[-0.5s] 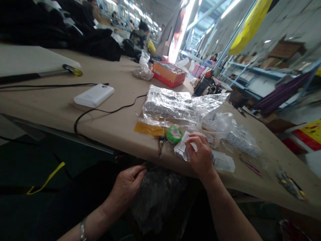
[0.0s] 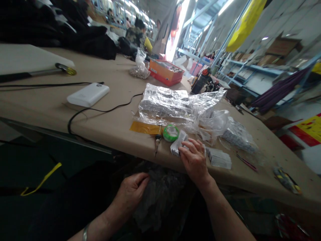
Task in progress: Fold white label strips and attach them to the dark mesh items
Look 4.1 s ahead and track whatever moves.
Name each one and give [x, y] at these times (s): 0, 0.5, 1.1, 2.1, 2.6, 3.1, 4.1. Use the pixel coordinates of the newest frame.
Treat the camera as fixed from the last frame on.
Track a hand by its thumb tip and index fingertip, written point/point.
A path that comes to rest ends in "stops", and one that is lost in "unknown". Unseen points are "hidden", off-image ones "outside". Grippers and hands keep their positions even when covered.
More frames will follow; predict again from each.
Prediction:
white label strips: [180, 143] [180, 148] [167, 185] hidden hidden [161, 213] [167, 204]
left hand: [150, 178]/[154, 181] [168, 175]/[169, 180] [174, 174]/[175, 173] unknown
right hand: [182, 151]/[178, 149] [184, 162]/[180, 162] [191, 174]/[192, 161] unknown

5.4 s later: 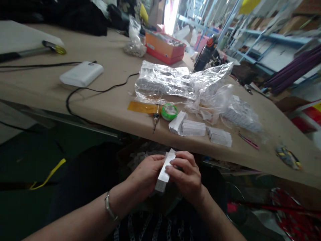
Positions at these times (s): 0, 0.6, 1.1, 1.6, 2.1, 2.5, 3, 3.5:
white label strips: [166, 171] [159, 170] [161, 174] [160, 179] [160, 181] [157, 173] [154, 171] [152, 153]
left hand: [175, 162]/[176, 163] [167, 159]/[167, 161] [169, 161]/[172, 168] [170, 168]/[170, 176] [173, 170]/[171, 180] [169, 164]/[168, 171] [164, 160]/[162, 170] [157, 153]/[157, 162]
right hand: [173, 171]/[166, 172] [163, 176]/[157, 177] [168, 159]/[171, 160] [167, 169]/[162, 156] [168, 174]/[163, 166] [167, 165]/[163, 153] [164, 158]/[164, 153] [155, 150]/[158, 154]

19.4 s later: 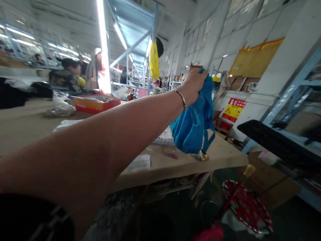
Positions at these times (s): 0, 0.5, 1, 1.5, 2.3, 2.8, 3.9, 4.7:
blue cloth bag: [194, 117] [189, 125] [185, 132] stops
black smartphone: hidden hidden [164, 168] [116, 207] outside outside outside outside

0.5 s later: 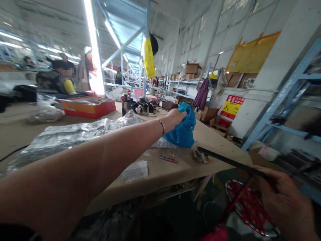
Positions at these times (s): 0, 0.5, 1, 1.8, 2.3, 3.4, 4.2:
blue cloth bag: [189, 125] [184, 134] stops
black smartphone: hidden [161, 187] outside outside outside outside outside

